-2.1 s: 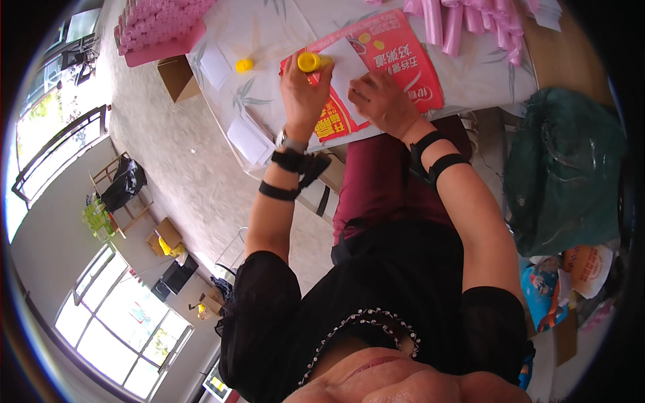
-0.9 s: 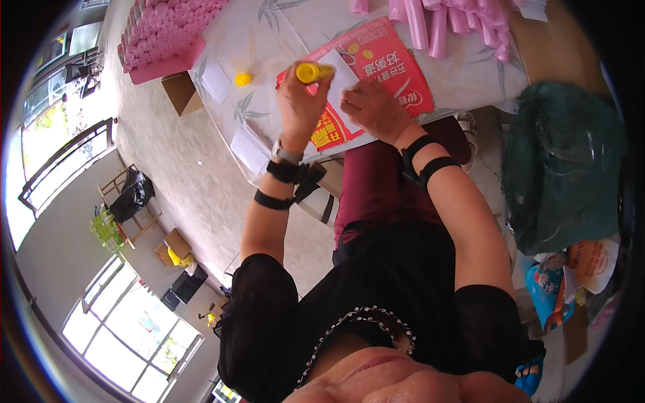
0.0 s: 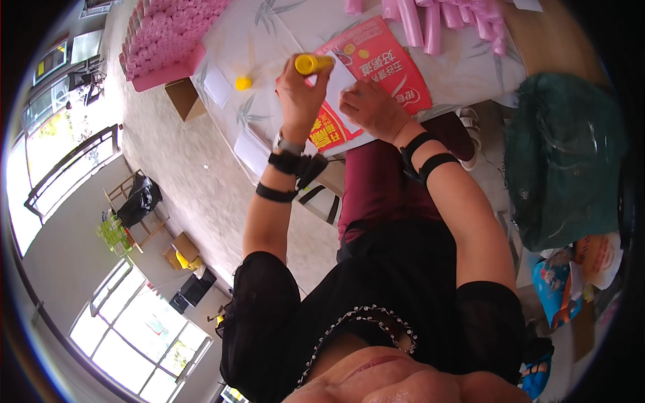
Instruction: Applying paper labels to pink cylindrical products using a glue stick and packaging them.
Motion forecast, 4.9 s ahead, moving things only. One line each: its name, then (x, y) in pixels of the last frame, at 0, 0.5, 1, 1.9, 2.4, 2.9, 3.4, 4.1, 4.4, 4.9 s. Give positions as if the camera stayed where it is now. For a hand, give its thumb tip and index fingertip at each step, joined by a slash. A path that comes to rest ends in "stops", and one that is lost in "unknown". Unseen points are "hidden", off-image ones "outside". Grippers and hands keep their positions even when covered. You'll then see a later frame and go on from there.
yellow glue stick: (312, 64) (309, 64) (332, 75) (325, 80) (327, 74) (308, 64) (311, 75) (320, 77) (308, 69) (295, 53)
left hand: (327, 66)/(314, 61) (331, 63)/(314, 61) (348, 79)/(333, 71) (342, 80)/(328, 75) (344, 76)/(326, 69) (332, 64)/(314, 64) (330, 74)/(313, 71) (332, 76)/(315, 73) (324, 67)/(308, 66) (320, 54)/(302, 51)

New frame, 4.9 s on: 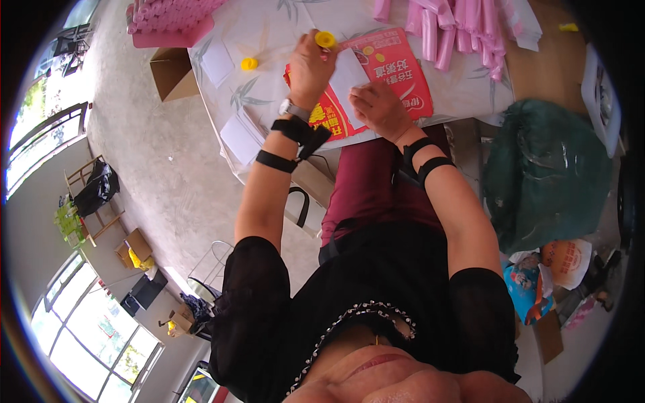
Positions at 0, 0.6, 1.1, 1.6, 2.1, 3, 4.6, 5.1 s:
yellow glue stick: (324, 41) (340, 72) (254, 77) (252, 69) (249, 61) (240, 88) stops
pink cylindrical roll: (429, 35) (429, 35) (429, 35) (429, 35) (429, 35) (429, 35) (467, 208) (442, 186)
left hand: (341, 49)/(326, 43) (346, 75)/(336, 65) (249, 76)/(242, 68) (257, 72)/(260, 71) (259, 80)/(263, 78) (360, 152)/(361, 138) (427, 243)/(423, 223) (400, 201)/(392, 193)
right hand: (358, 107)/(353, 99) (368, 102)/(362, 97) (368, 100)/(360, 92) (376, 101)/(362, 87) (373, 103)/(360, 91) (394, 47)/(396, 39) (465, 219)/(473, 183) (446, 193)/(451, 161)

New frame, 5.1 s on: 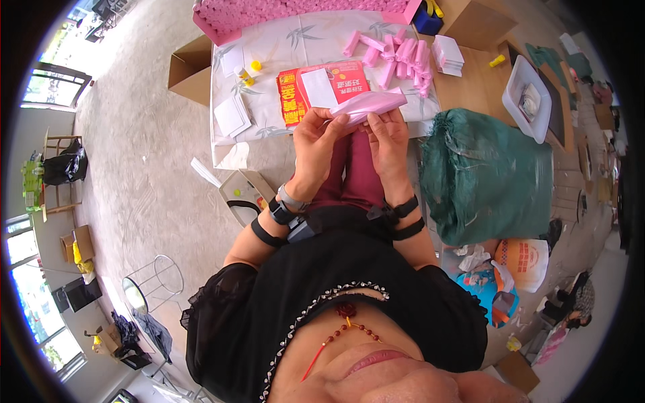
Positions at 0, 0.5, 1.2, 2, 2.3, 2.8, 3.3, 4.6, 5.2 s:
pink cylindrical roll: (369, 106) (354, 97) (349, 97) (356, 94) (354, 96) (342, 102) (328, 105) (325, 100) (326, 100)
left hand: (341, 117)/(337, 115) (330, 107)/(322, 108) (325, 113)/(317, 111) (328, 111)/(326, 99) (326, 107)/(323, 101) (326, 112)/(324, 104) (314, 114)/(313, 105) (319, 121)/(320, 104) (319, 120)/(323, 106)
right hand: (373, 114)/(374, 97) (362, 90)/(358, 85) (358, 90)/(352, 78) (368, 91)/(356, 79) (364, 91)/(353, 81) (350, 97)/(343, 88) (342, 99)/(338, 94) (342, 104)/(334, 99) (340, 104)/(331, 98)

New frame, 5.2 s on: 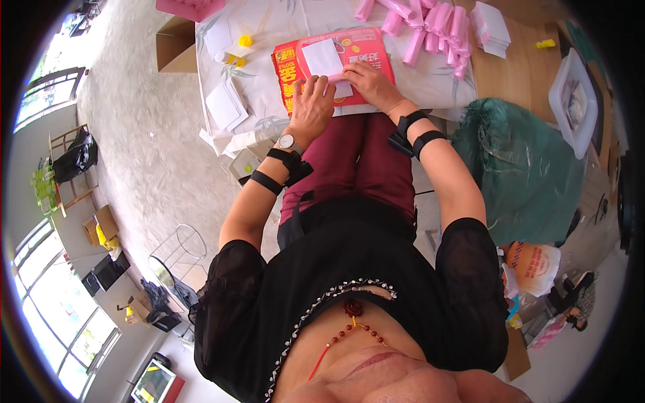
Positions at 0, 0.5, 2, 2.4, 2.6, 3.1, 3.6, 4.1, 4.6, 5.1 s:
white paper label: (324, 63) (324, 63) (325, 62) (325, 60) (325, 63) (324, 62) (322, 60) (324, 61) (321, 52) (286, 43)
pink cylindrical roll: (336, 78) (335, 79) (333, 78) (332, 78) (329, 80) (330, 79) (333, 76) (335, 69) (322, 54) (285, 44)
left hand: (329, 102)/(332, 86) (326, 89)/(324, 86) (324, 80)/(316, 77) (328, 80)/(317, 76) (327, 81)/(317, 75) (326, 82)/(323, 72) (330, 90)/(331, 66) (328, 76)/(331, 68) (323, 68)/(322, 56) (285, 62)/(272, 41)
right hand: (353, 81)/(342, 74) (353, 80)/(344, 75) (351, 77)/(340, 62) (357, 77)/(341, 64) (351, 78)/(337, 68) (344, 86)/(336, 75) (342, 78)/(336, 70) (344, 72)/(339, 62) (333, 98)/(335, 78) (311, 79)/(310, 59)

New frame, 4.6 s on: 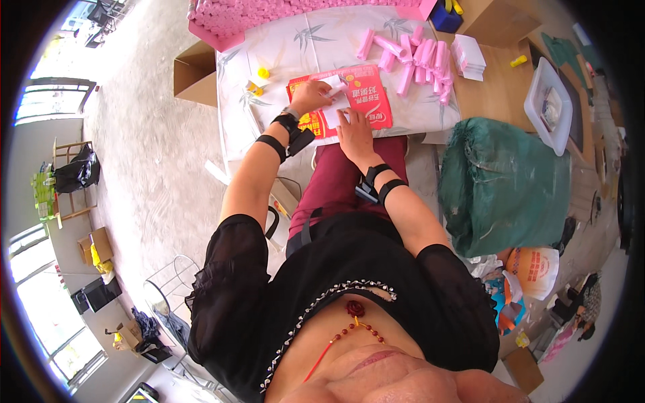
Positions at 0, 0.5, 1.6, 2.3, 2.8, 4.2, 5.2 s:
white paper label: (332, 89) (312, 73) (431, 104) (430, 105) (425, 102) (441, 104) (456, 105)
pink cylindrical roll: (332, 91) (311, 74) (435, 116) (435, 114) (429, 115) (445, 116) (453, 114)
left hand: (333, 102)/(332, 92) (310, 88)/(301, 70) (422, 144)/(444, 119) (413, 132)/(443, 114) (423, 141)/(441, 112) (415, 129)/(460, 116) (429, 116)/(460, 107)
right hand: (341, 129)/(343, 111) (329, 104)/(328, 88) (428, 129)/(434, 103) (426, 124)/(437, 99) (420, 124)/(427, 104) (439, 129)/(451, 99) (445, 115)/(451, 95)

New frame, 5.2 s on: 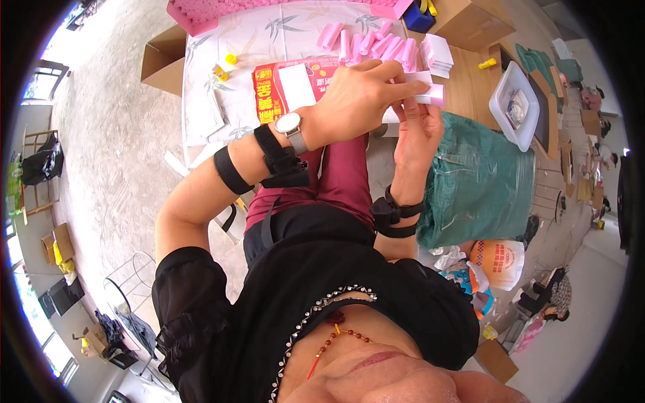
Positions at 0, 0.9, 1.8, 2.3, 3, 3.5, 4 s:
white paper label: (419, 87) (414, 77) (412, 82) (421, 93) (422, 120) (394, 129) (388, 132)
pink cylindrical roll: (415, 95) (413, 81) (409, 84) (416, 94) (411, 121) (388, 129) (383, 132)
left hand: (391, 96)/(423, 87) (392, 82)/(423, 76) (390, 89)/(419, 75) (400, 98)/(405, 62) (401, 133)/(400, 117) (379, 141)/(378, 125) (373, 144)/(376, 122)
right hand: (407, 96)/(414, 79) (405, 82)/(409, 66) (400, 87)/(399, 70) (410, 100)/(409, 81) (418, 133)/(415, 112) (400, 145)/(402, 124) (394, 150)/(395, 127)

